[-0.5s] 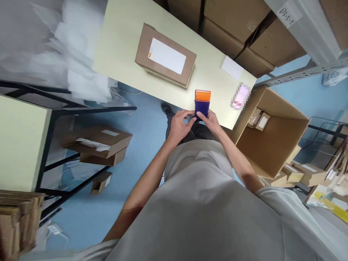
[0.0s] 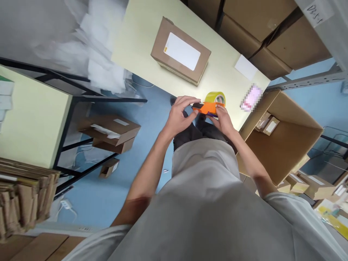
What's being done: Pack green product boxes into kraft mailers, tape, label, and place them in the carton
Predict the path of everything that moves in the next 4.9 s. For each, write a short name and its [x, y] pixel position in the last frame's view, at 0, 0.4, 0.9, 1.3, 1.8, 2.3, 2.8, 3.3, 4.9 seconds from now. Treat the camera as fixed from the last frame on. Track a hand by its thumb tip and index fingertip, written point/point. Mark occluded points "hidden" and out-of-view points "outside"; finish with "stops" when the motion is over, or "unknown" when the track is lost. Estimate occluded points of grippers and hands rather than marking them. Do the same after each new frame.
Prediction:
orange tape dispenser with yellow tape roll: [210, 106] [214, 108] [213, 109] [213, 109] [218, 109] [219, 95] [219, 95] [216, 96] [191, 82]
left hand: [198, 109]/[202, 103] [197, 112]/[202, 111] [190, 116]/[194, 116] [188, 118]/[190, 118] [172, 100]/[173, 102] [179, 75]/[178, 82] [180, 68]/[181, 71] [192, 63]/[188, 58] [164, 55]/[165, 40]
right hand: [206, 116]/[207, 112] [213, 118]/[209, 114] [213, 119]/[208, 114] [212, 121]/[207, 113] [214, 118]/[219, 116] [214, 103]/[219, 101] [214, 102]/[219, 101] [211, 104]/[214, 102] [194, 90]/[193, 87]

